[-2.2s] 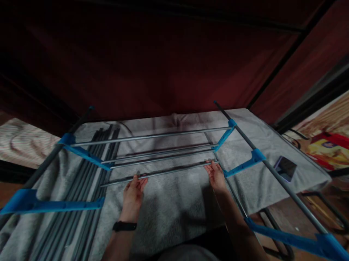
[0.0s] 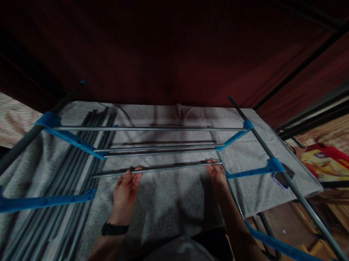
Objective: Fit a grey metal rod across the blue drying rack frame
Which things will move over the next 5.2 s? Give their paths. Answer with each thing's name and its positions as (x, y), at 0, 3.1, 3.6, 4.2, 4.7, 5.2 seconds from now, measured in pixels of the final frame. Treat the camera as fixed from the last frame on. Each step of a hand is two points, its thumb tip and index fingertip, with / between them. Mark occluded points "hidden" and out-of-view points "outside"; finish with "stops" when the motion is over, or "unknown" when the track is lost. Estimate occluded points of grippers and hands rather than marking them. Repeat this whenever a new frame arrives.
left hand: (133, 171)/(130, 175) (137, 162)/(132, 169) (138, 165)/(131, 171) (135, 165)/(131, 171) (131, 164)/(131, 171) (131, 164)/(132, 170)

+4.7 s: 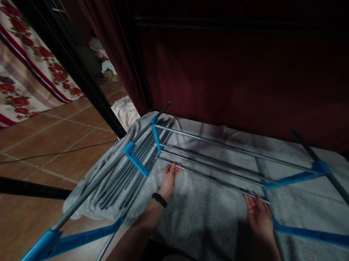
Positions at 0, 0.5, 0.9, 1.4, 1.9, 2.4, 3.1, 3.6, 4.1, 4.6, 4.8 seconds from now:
left hand: (177, 162)/(175, 167) (177, 162)/(175, 167) (177, 162)/(175, 166) (174, 161)/(173, 165) (179, 161)/(174, 168) (176, 160)/(172, 167) (162, 160)/(163, 163) (159, 161)/(162, 162) (159, 161)/(162, 162) (163, 161)/(165, 162) (166, 162)/(167, 163)

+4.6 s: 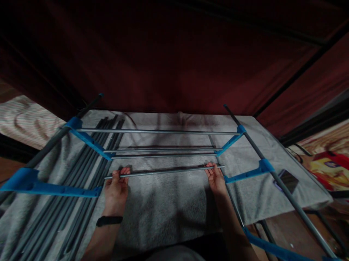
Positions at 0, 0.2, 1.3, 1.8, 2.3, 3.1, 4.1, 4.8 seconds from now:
grey metal rod: (169, 171) (169, 170) (174, 168) (174, 170) (175, 170) stops
left hand: (117, 171)/(119, 171) (122, 170)/(123, 171) (149, 171)/(142, 173) (161, 172)/(156, 171) (161, 170)/(156, 175) (161, 171)/(156, 174) (169, 168)/(166, 173) (141, 170)/(138, 174)
right hand: (215, 164)/(214, 166) (214, 164)/(213, 166) (207, 165)/(209, 165) (202, 167)/(205, 170) (201, 169)/(203, 167) (193, 169)/(194, 168) (191, 171)/(192, 169) (192, 170)/(195, 174)

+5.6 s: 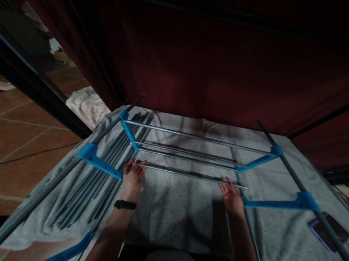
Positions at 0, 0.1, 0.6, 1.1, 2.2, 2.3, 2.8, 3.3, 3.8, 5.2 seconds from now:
right hand: (229, 183)/(229, 182) (234, 185)/(235, 185) (235, 181)/(241, 182) (235, 181)/(243, 183) (235, 181)/(241, 184) (235, 181)/(241, 184) (234, 182)/(241, 186) (234, 181)/(241, 187) (232, 181)/(240, 186) (234, 180)/(240, 182)

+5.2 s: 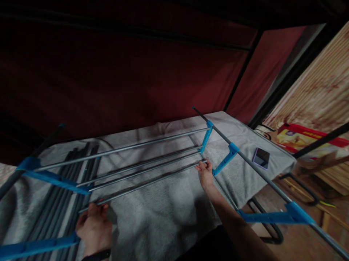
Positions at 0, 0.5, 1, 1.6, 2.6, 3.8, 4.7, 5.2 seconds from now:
right hand: (200, 162)/(206, 161) (199, 160)/(204, 161) (198, 159)/(205, 164) (201, 158)/(204, 163) (202, 163)/(205, 165) (201, 166)/(204, 168) stops

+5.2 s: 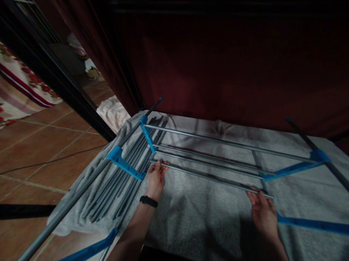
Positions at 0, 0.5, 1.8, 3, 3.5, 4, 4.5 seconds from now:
left hand: (160, 161)/(160, 164) (156, 160)/(156, 160) (172, 163)/(165, 165) (167, 162)/(158, 163) (172, 165)/(165, 164) (174, 166)/(165, 165) (176, 166)/(165, 167)

